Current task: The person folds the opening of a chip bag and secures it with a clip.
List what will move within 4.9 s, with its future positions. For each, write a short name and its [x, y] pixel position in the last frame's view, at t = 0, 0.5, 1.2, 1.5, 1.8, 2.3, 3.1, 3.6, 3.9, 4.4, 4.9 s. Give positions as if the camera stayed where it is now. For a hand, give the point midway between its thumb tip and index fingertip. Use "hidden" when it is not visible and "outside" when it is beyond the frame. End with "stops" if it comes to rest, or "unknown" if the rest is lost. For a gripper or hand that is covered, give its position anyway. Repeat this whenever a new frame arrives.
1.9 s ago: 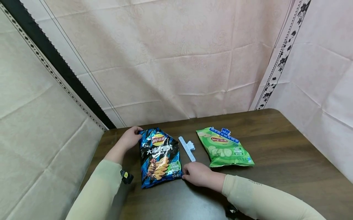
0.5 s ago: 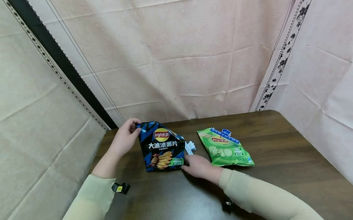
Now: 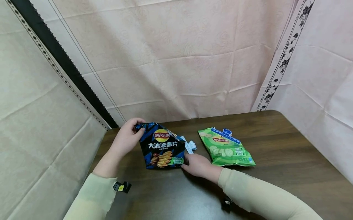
left hand: [144, 125] [152, 125] [158, 127] [158, 127] [156, 128] [155, 127] [154, 129] stops
right hand: [182, 165] [181, 165] [182, 165] [181, 165] [182, 165] [182, 162] [178, 144] [178, 145] [178, 145] [183, 143] [185, 142]

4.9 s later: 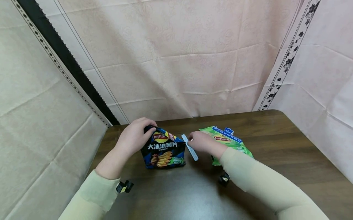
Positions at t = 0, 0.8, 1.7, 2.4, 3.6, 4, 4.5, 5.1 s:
light blue bag clip: [190, 147] [190, 148] [189, 148] [188, 146] [186, 136] [187, 135] [185, 134] [182, 139]
right hand: [187, 141] [192, 144] [190, 144] [187, 142] [186, 133] [188, 133] [188, 134] [184, 139]

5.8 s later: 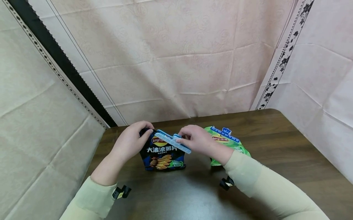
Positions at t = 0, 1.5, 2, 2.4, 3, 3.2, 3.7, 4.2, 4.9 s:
right hand: [176, 141] [172, 139] [172, 137] [173, 137] [178, 145] [180, 151] [184, 166] [184, 169] [181, 167]

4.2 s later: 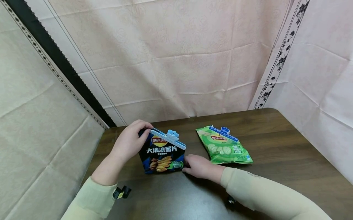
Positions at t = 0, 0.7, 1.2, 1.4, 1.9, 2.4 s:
light blue bag clip: [169, 138] [169, 136] [166, 131] [166, 131] [167, 134] [170, 139]
left hand: [150, 130] [150, 128] [149, 124] [150, 123] [155, 129] [159, 135]

